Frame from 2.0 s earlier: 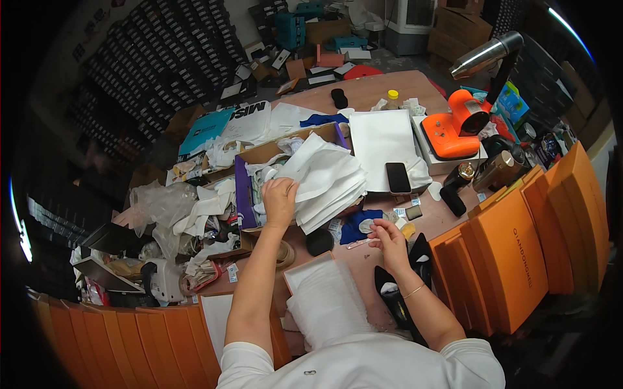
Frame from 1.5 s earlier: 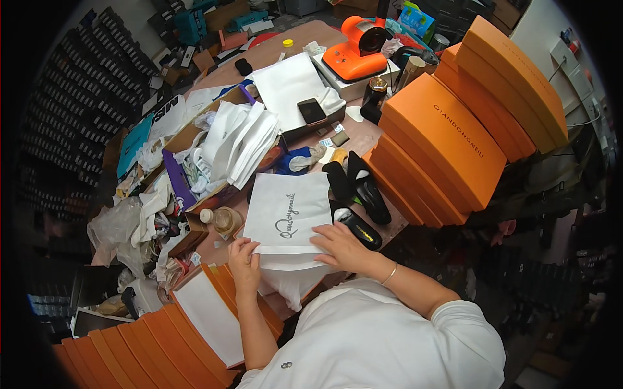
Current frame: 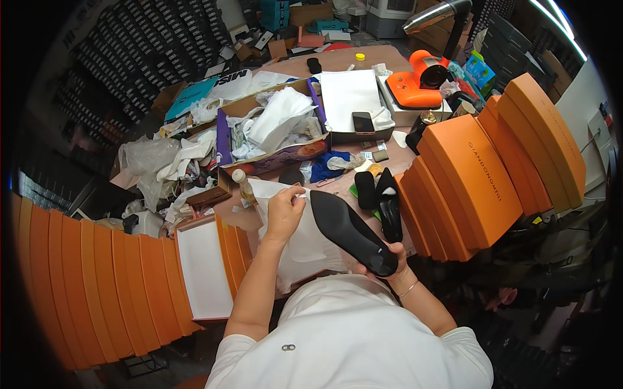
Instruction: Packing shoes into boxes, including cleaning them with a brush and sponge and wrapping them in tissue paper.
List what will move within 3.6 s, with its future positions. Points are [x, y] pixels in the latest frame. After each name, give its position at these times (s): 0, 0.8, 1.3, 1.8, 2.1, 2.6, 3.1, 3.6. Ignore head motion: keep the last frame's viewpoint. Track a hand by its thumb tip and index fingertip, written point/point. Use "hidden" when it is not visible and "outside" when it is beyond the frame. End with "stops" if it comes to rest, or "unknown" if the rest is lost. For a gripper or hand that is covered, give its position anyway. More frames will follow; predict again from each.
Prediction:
white dust bag with script logo: [292, 219] [289, 204] [338, 202] [366, 205] [356, 214] [359, 211] stops
white dust bag with script logo: hidden hidden hidden hidden hidden hidden [281, 131] [275, 120]
black high-heeled shoe: [352, 233] [330, 229] [340, 225] [349, 221] [355, 219] stops
white foam wrapping sheet: [302, 267] [302, 267] [302, 267] [301, 235] [303, 239] [295, 235] [302, 246] [303, 225]
left hand: [300, 199]/[302, 191] [277, 209]/[276, 202] [353, 259]/[363, 247] [297, 244]/[280, 223] [277, 232]/[267, 220] [314, 211]/[310, 202] [326, 257]/[317, 243] [321, 246]/[313, 233]
right hand: [396, 245]/[359, 248] [361, 228]/[337, 237] [341, 234]/[334, 220] [355, 230]/[354, 221] [379, 228]/[379, 224] [322, 142]/[321, 138] [296, 120]/[295, 114] [301, 110]/[302, 107]

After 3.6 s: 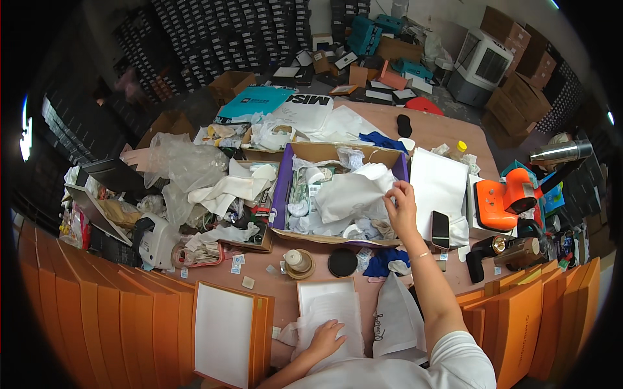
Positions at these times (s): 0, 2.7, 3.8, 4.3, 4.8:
white dust bag with script logo: [352, 196] [323, 379] [321, 381] outside [348, 385]
left hand: [346, 337]/[343, 322] [314, 368]/[328, 363] [323, 369]/[319, 365] outside/[315, 387] outside
right hand: [386, 198]/[389, 195] outside outside outside outside/[359, 383]

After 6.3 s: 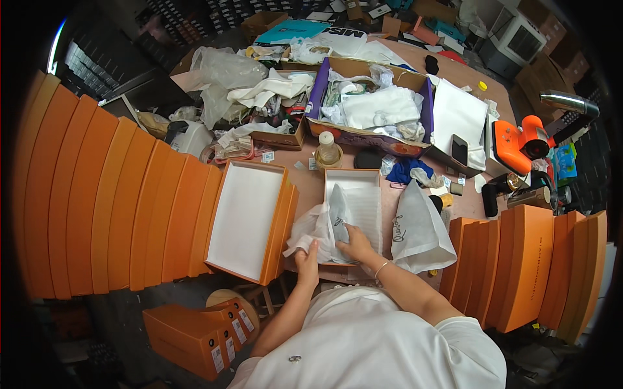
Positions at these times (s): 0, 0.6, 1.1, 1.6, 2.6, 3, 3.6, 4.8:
white dust bag with script logo: [419, 231] [419, 231] [419, 231] [410, 227] [350, 216] [350, 218] [346, 215] [338, 212]
white foam wrapping sheet: [311, 231] [332, 213] [355, 220] [348, 220] [375, 212] [375, 212] [375, 212] [381, 229]
left hand: [314, 241]/[314, 237] [336, 256]/[336, 244] [359, 245]/[359, 215] [354, 220]/[356, 214] [365, 237]/[343, 212] [364, 236]/[345, 217] [368, 235]/[350, 224] [345, 233]/[335, 213]
right hand: [337, 243]/[346, 224] [333, 243]/[338, 226] [440, 246]/[450, 229] [418, 226]/[407, 206] [394, 186]/[396, 177] [390, 177]/[386, 165] [393, 168]/[393, 166] [377, 258]/[379, 255]

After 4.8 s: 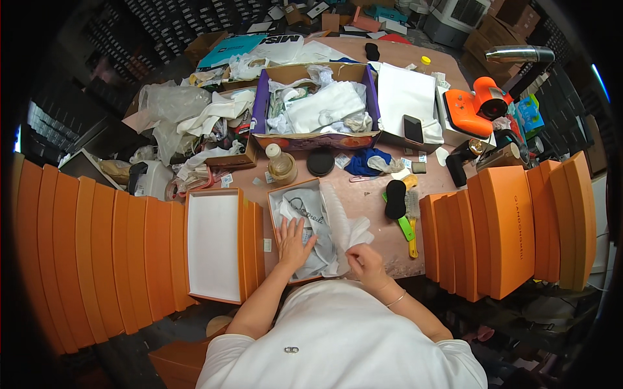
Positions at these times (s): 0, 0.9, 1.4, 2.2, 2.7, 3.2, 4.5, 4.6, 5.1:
white foam wrapping sheet: [346, 226] [321, 240] [310, 232] hidden hidden hidden hidden hidden hidden
orange shoebox base: [304, 230] [304, 230] [304, 230] [322, 241] [308, 232] [317, 260] [346, 324] [344, 328] [329, 330]
orange shoebox lid: [214, 245] [214, 245] [233, 265] [317, 235] [308, 227] [313, 257] [340, 310] [336, 314] [319, 313]
left hand: [316, 238]/[301, 220] [345, 284]/[333, 272] [332, 280]/[325, 271] [293, 239]/[292, 245] [281, 232]/[287, 233] [285, 244]/[297, 245] [311, 321]/[327, 313] [309, 325]/[326, 317] [296, 325]/[311, 315]
right hand: [349, 255]/[350, 251] [304, 232]/[291, 216] [278, 261]/[270, 252] [334, 222]/[337, 219] [331, 231]/[331, 222] [329, 286]/[346, 265] [394, 326]/[390, 322] [399, 323]/[395, 320] [390, 320]/[385, 317]

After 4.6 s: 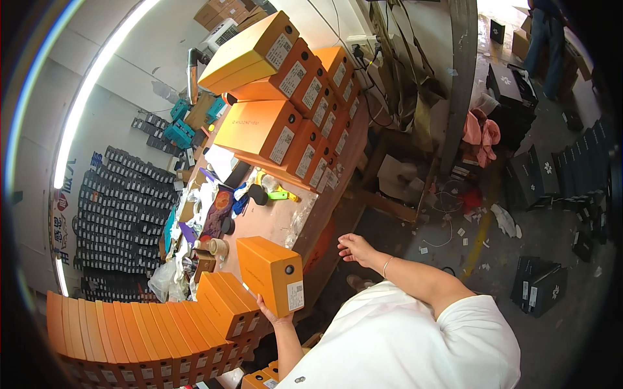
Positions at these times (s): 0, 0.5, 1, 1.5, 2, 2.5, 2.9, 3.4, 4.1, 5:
orange shoebox base: [273, 278] [275, 289] [259, 268] [253, 251] [253, 251] [253, 251] [253, 251] [253, 251] [253, 251] [266, 237]
orange shoebox lid: [258, 274] [261, 285] [251, 264] [245, 249] [245, 249] [245, 249] [245, 249] [245, 249] [245, 249] [267, 240]
closed orange shoebox: [313, 173] [313, 173] [313, 173] [313, 173] [321, 187] [329, 201] [320, 182] [417, 194] [305, 209] [257, 262]
stack of two orange shoeboxes: [258, 132] [258, 132] [258, 132] [258, 132] [255, 144] [258, 151] [241, 176] [294, 147] [278, 143] [278, 143]
left hand: [257, 295]/[269, 283] [259, 303]/[272, 293] [243, 279]/[254, 271] [262, 197]/[265, 198] [276, 189]/[289, 189] [271, 200]/[283, 199] [257, 222]/[273, 220] [306, 188]/[310, 190] [220, 249]/[213, 250] [255, 277]/[267, 273]
right hand: [340, 239]/[339, 241] [337, 245]/[336, 247] [340, 211]/[339, 212] [333, 132]/[329, 133] [315, 170]/[318, 167] [326, 165]/[336, 164] [335, 181]/[343, 177] [414, 184]/[422, 169] [297, 190]/[301, 169] [263, 241]/[276, 241]

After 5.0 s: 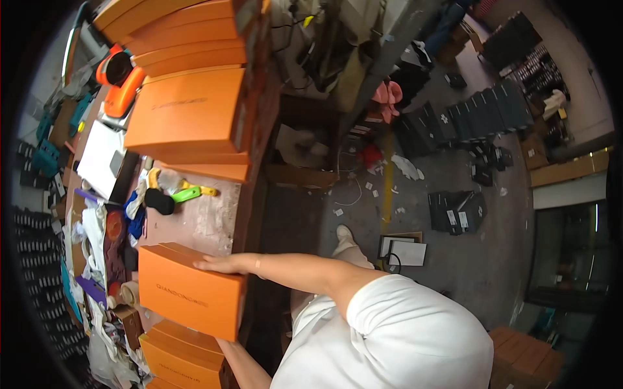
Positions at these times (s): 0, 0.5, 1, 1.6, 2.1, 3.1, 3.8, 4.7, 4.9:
orange shoebox base: [190, 257] [315, 215] [380, 192] [361, 193] stops
orange shoebox lid: [190, 261] [312, 220] [379, 195] [361, 194] stops
closed orange shoebox: [192, 294] [358, 243] [395, 209] [388, 188] stops
crumpled white bag: [406, 167] [406, 167] [406, 167] [406, 167] [397, 154] [329, 221] [336, 212] [304, 162] [311, 144]
red plastic bag: [370, 156] [370, 156] [370, 156] [370, 156] [370, 156] [364, 150] [360, 148] stops
white cord: [348, 180] [348, 180] [348, 180] [348, 180] [348, 180] [348, 180] [331, 170] stops
left hand: [202, 314]/[209, 301] [331, 258]/[339, 258] [381, 198]/[374, 201] [352, 164]/[352, 148] [332, 161]/[334, 144] [326, 228]/[323, 225] [334, 221]/[331, 219] [305, 168]/[292, 162] [309, 167]/[294, 161]
right hand: [196, 264]/[203, 257] [393, 235]/[374, 245] [411, 222]/[399, 224] [393, 189]/[396, 188] [403, 157]/[401, 155] [359, 154]/[370, 148] [339, 176]/[338, 173] [330, 165]/[331, 150] [329, 173]/[327, 163]

